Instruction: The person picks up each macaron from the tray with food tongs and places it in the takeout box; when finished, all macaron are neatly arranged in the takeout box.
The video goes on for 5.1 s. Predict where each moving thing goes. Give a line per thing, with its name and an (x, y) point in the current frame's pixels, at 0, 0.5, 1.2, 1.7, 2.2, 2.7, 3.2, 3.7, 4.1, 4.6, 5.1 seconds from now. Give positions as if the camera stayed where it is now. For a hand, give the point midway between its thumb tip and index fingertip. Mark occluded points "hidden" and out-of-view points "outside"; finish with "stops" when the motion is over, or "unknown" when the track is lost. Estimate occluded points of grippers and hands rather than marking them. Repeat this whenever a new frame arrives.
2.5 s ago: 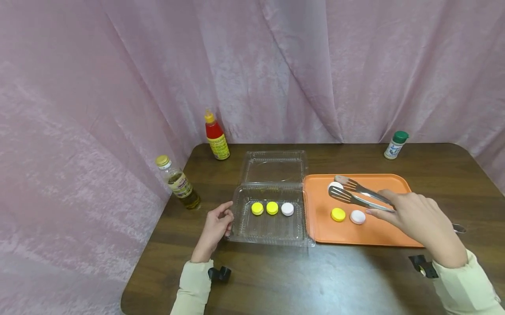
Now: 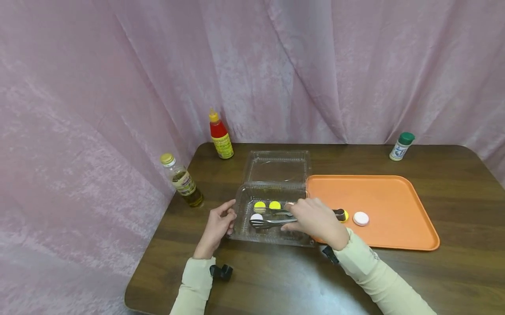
metal food tongs: (286, 218) (283, 219) (283, 220) (292, 209) (303, 204) (316, 200) (345, 202) (377, 214) (400, 228) (404, 233) (403, 234)
right hand: (284, 223) (282, 225) (283, 224) (289, 215) (300, 212) (312, 206) (336, 204) (367, 213) (387, 227) (392, 237) (391, 237)

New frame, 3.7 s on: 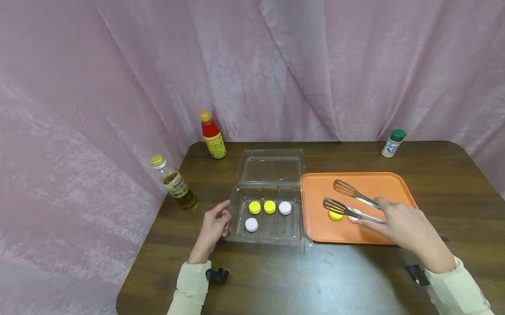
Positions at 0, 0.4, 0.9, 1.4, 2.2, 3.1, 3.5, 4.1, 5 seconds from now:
metal food tongs: (371, 212) (394, 225) (397, 230) (397, 230) (384, 220) (353, 205) (341, 204) (313, 211) (298, 219)
pale pink macaron: (354, 215) (354, 215) (354, 215) (356, 216) (344, 206) (313, 197) (303, 198) (279, 210) (269, 223)
right hand: (361, 211) (381, 224) (386, 234) (385, 233) (374, 223) (343, 208) (330, 207) (308, 215) (295, 224)

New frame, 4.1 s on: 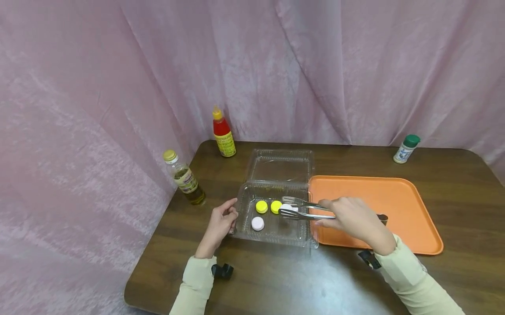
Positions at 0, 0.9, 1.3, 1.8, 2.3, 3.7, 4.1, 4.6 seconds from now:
metal food tongs: (320, 213) (304, 221) (309, 219) (322, 214) (331, 211) (380, 228) stops
pale pink macaron: (286, 210) (275, 223) stops
right hand: (314, 216) (302, 225) (304, 221) (315, 216) (324, 214) (373, 230) (374, 234) (371, 234)

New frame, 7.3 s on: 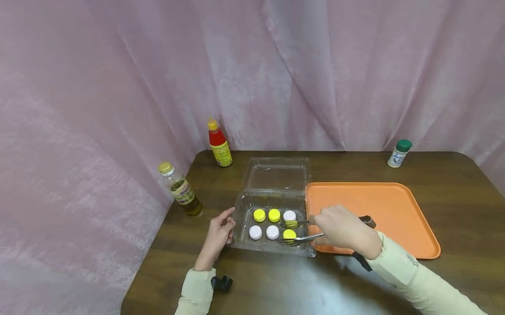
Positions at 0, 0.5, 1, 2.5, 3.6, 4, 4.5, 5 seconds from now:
metal food tongs: (313, 230) (322, 217) (346, 205) (467, 199) (466, 221) (465, 223) (464, 221) (464, 228)
right hand: (311, 235) (313, 219) (335, 205) (462, 198) (455, 226) (454, 226) (456, 222) (461, 195)

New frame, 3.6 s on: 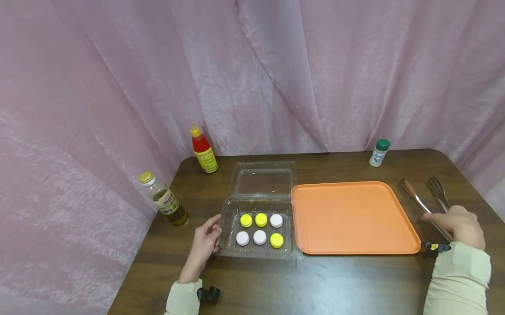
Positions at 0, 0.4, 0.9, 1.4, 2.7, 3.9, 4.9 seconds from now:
right hand: (433, 220) (433, 220) (434, 217) (437, 190) (325, 167) (296, 191) (294, 190)

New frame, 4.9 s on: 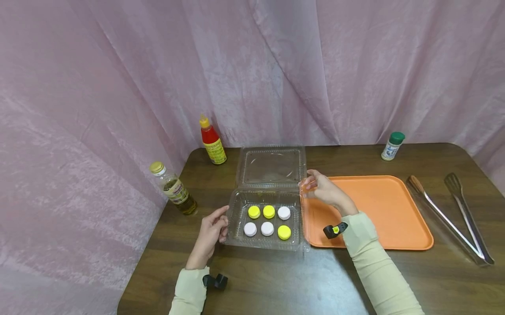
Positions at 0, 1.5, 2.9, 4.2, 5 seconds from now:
clear plastic hinged takeout box: (268, 199) (267, 200) (266, 210) (266, 218) (266, 215)
left hand: (226, 214) (226, 214) (226, 214) (220, 229) (222, 228)
right hand: (303, 183) (301, 191) (304, 198) (303, 237) (303, 247)

